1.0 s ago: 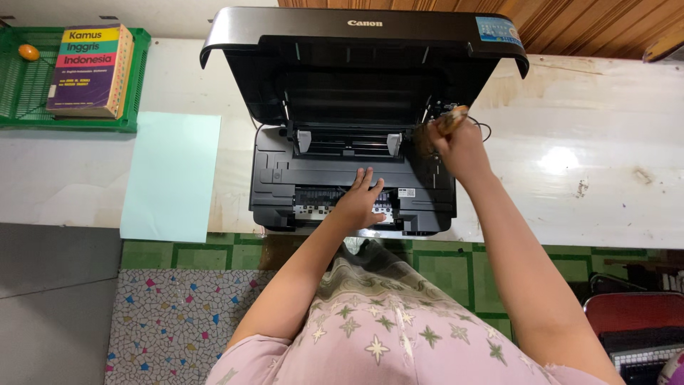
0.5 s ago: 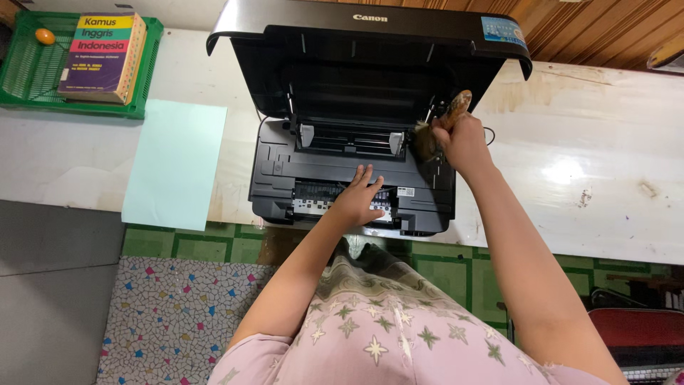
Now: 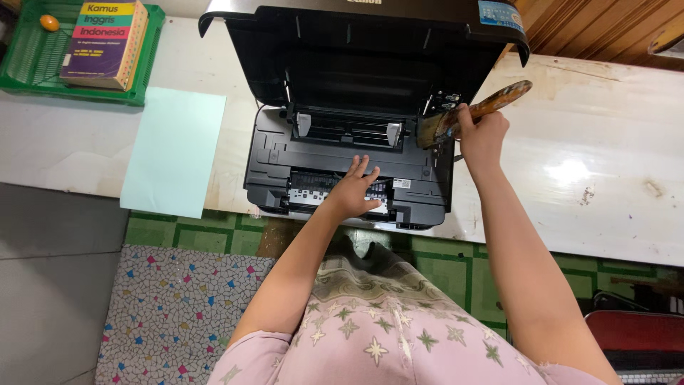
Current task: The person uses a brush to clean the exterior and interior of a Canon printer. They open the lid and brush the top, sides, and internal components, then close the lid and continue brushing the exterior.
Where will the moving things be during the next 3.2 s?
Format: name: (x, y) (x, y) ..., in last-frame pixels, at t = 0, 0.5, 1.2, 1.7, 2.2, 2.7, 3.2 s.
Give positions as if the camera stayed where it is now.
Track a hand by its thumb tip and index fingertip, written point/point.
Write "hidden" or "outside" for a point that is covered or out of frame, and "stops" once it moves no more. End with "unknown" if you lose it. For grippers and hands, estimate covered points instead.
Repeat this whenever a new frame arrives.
wooden-handled paintbrush: (470, 113) (456, 123) (444, 161) (429, 162) (432, 148) (379, 149) (389, 142)
left hand: (379, 205)/(376, 168) (374, 202)/(373, 166) (341, 199)/(342, 161) (320, 189)/(316, 149) (299, 186)/(292, 146) (297, 188)/(287, 148) (288, 188)/(277, 148)
right hand: (463, 102)/(461, 116) (449, 116)/(450, 131) (437, 154)/(439, 158) (422, 153)/(424, 160) (420, 138)/(424, 144) (367, 140)/(373, 152) (378, 131)/(384, 143)

